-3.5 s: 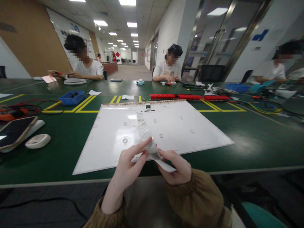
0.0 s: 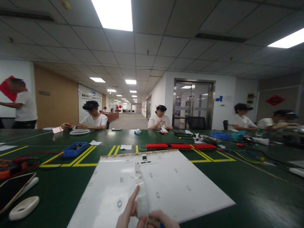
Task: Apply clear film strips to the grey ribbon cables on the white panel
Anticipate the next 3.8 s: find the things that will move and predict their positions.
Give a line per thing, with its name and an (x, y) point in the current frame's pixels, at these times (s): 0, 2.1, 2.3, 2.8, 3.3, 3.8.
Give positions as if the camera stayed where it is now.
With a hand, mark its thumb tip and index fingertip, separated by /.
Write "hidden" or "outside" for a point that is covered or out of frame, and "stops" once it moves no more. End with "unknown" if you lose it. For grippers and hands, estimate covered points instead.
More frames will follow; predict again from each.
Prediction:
grey flat ribbon cable: (142, 199) (147, 199) (147, 196) (141, 196) (145, 198) (151, 198)
left hand: (143, 212)/(135, 186) (143, 214)/(144, 198) (142, 213)/(142, 197) (141, 209)/(143, 195) (143, 212)/(140, 192) (141, 211)/(144, 198)

